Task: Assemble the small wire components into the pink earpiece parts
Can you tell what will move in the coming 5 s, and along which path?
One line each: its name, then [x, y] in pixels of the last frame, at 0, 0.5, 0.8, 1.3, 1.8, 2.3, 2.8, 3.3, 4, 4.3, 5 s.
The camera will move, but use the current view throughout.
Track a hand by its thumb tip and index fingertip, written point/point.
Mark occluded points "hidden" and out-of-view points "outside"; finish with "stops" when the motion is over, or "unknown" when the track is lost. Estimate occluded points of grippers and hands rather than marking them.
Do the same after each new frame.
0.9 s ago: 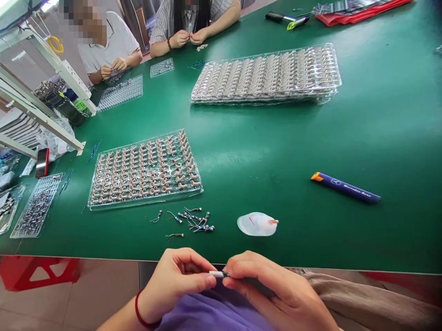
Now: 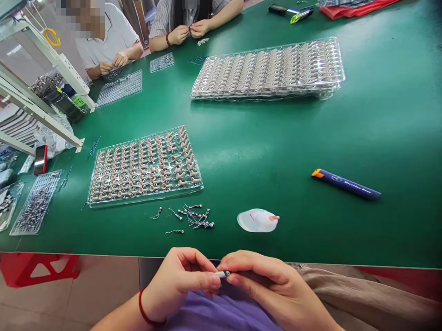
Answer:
pink earpiece shell: [220, 274] [219, 275] [220, 274] [222, 276] [222, 281] [222, 280] [214, 268] [198, 245] [198, 245] [199, 244] [203, 264]
translucent glue bottle: [257, 221] [257, 221] [257, 221] [257, 221] [257, 221] [257, 221] [257, 221] [257, 235] [255, 275] [253, 273] [254, 242]
left hand: [222, 282]/[214, 277] [225, 282]/[215, 281] [222, 277]/[214, 277] [225, 280]/[215, 280] [227, 289]/[215, 284] [226, 288]/[217, 285] [213, 273]/[215, 269] [191, 249]/[199, 248] [192, 247]/[200, 248] [192, 248]/[200, 248] [198, 267]/[204, 262]
right hand: [226, 275]/[221, 277] [226, 277]/[217, 276] [225, 274]/[219, 276] [225, 278]/[219, 281] [226, 284]/[220, 284] [225, 284]/[220, 283] [252, 258]/[258, 252] [248, 243]/[247, 218] [249, 283]/[245, 256] [249, 283]/[243, 254] unknown

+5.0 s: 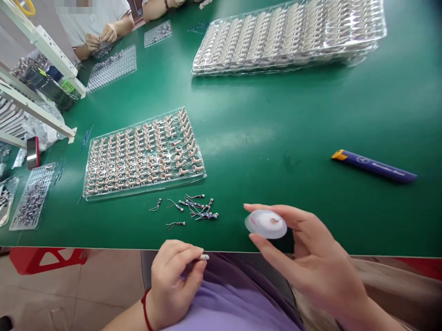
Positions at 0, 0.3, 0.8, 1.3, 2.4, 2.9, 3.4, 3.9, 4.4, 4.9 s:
pink earpiece shell: [204, 257] [207, 267] [210, 261] [210, 260] [207, 253] [164, 144] [164, 142] hidden hidden hidden
translucent glue bottle: [264, 237] [264, 221] stops
pink earpiece shell: hidden hidden hidden hidden hidden hidden hidden [164, 137] [164, 143] [185, 247]
left hand: [199, 261]/[205, 255] [211, 266]/[211, 276] [214, 259]/[214, 268] [213, 259]/[212, 266] [196, 260]/[213, 260] [166, 144]/[164, 141] [163, 140]/[165, 142] [169, 130]/[163, 135] [164, 144]/[161, 152] [186, 253]/[183, 252]

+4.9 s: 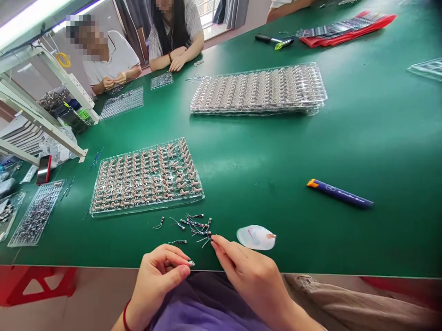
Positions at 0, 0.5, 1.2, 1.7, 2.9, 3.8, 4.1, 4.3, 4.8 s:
pink earpiece shell: [190, 264] [203, 268] [216, 280] [205, 269] [206, 279] [209, 281] [213, 283] [214, 282] [219, 286]
small wire component: [209, 236] [217, 271] [220, 281] [224, 278] [225, 284] [226, 285] stops
left hand: [190, 269]/[188, 268] [204, 275]/[200, 270] [219, 289]/[213, 280] [204, 276]/[199, 265] [210, 288]/[204, 276] [214, 294]/[207, 280] [217, 294]/[212, 281] [218, 287]/[217, 286] [219, 284]/[217, 292]
right hand: [220, 245]/[212, 240] [234, 277]/[229, 276] [225, 285]/[224, 289] [246, 283]/[239, 287] [240, 284]/[240, 291] [250, 293]/[242, 300] [247, 289]/[236, 297] [243, 288]/[234, 296] [239, 283]/[240, 291]

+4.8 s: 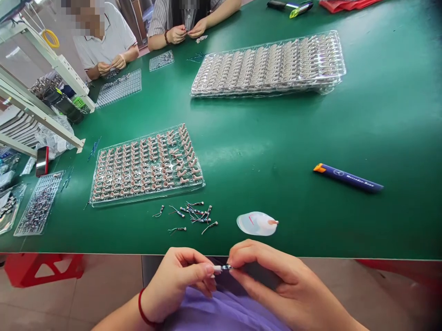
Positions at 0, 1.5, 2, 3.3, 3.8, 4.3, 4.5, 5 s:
pink earpiece shell: [216, 269] [225, 278] stops
small wire component: [226, 268] [231, 278] [231, 282] [232, 281] [233, 282] [230, 276] [231, 274] [233, 274]
left hand: [217, 268]/[215, 275] [230, 282]/[226, 290] [230, 285]/[228, 290] [230, 285]/[227, 290] [230, 286]/[230, 289] [226, 280]/[225, 288] [225, 276]/[226, 287] [225, 272]/[229, 285]
right hand: [236, 266]/[237, 274] [234, 277]/[229, 283] [233, 282]/[229, 286] [234, 280]/[228, 281] [236, 281]/[231, 284] [232, 277]/[229, 283] [231, 274]/[226, 278] [235, 272]/[229, 276]

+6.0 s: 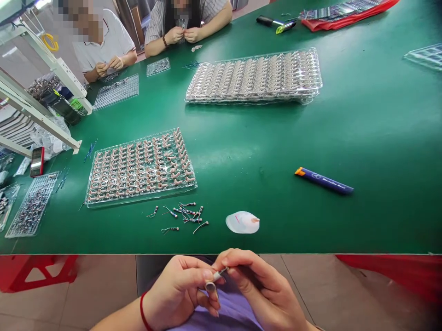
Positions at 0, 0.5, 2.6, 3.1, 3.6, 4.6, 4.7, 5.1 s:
translucent glue bottle: [242, 222] [242, 222] hidden [254, 203] stops
pink earpiece shell: [213, 280] [211, 278] [59, 220] [158, 238] [178, 247] [188, 244] stops
small wire component: [223, 271] [221, 268] [74, 214] [81, 203] stops
small wire component: [201, 226] [201, 226] [201, 226] [201, 226] [201, 234] [202, 256] [202, 257] [206, 259]
left hand: [215, 275]/[220, 283] [211, 271]/[219, 282] [67, 212]/[65, 212] [165, 237]/[167, 240] [190, 249]/[189, 246] [200, 260]/[201, 254] [200, 259]/[201, 255] [202, 261]/[203, 257]

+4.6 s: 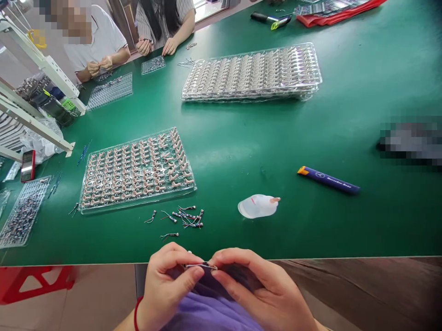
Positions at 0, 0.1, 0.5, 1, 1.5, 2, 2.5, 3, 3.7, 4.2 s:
pink earpiece shell: [189, 254] [189, 254] [191, 256] [181, 253] [194, 264] [198, 270] [198, 269] [204, 274] [207, 277] [207, 286]
small wire component: [204, 266] [204, 267] [208, 269] [204, 267] [214, 259] [213, 261] [213, 265] [212, 269] [212, 270] [214, 274]
left hand: [202, 272]/[203, 265] [202, 271]/[203, 266] [205, 273]/[206, 268] [193, 268]/[196, 267] [200, 269]/[198, 263] [204, 278]/[203, 272] [203, 274]/[203, 271] [208, 275]/[209, 276] [210, 274]/[208, 278] [212, 279]/[204, 272]
right hand: [217, 273]/[216, 268] [218, 273]/[217, 267] [222, 272]/[216, 271] [221, 268]/[218, 276] [234, 265]/[227, 269] [234, 264]/[226, 269] [238, 274]/[224, 279] [230, 272]/[219, 279] [223, 270]/[217, 283] [224, 273]/[218, 286]

